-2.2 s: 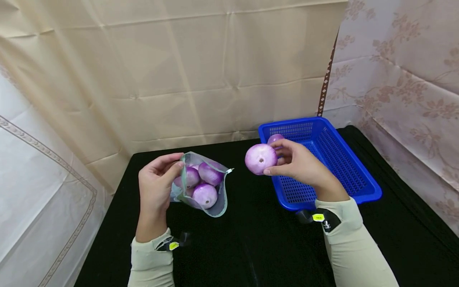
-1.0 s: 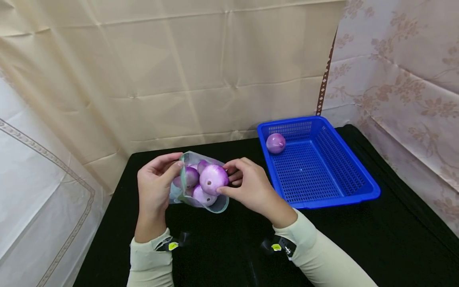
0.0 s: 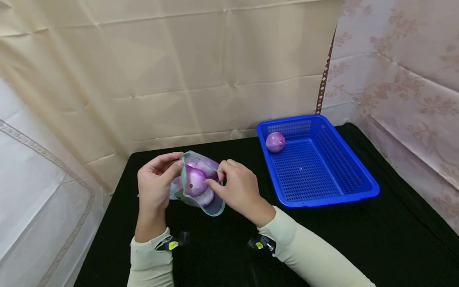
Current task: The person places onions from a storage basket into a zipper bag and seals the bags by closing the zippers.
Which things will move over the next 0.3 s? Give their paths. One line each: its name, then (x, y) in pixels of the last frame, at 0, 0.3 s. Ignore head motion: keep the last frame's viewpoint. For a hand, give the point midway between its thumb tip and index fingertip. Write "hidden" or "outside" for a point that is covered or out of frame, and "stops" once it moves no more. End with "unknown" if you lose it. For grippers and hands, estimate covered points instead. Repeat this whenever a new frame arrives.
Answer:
right hand: (214, 181) (222, 174)

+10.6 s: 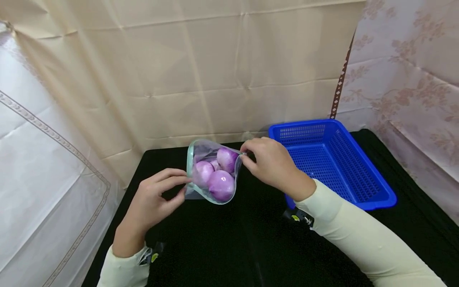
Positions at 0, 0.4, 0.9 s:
clear zipper bag with green print: (213, 171) (216, 167) (228, 171)
purple onion: (221, 185) (222, 177) (229, 157)
left hand: (190, 186) (190, 177) (172, 151)
right hand: (242, 155) (250, 147) (269, 128)

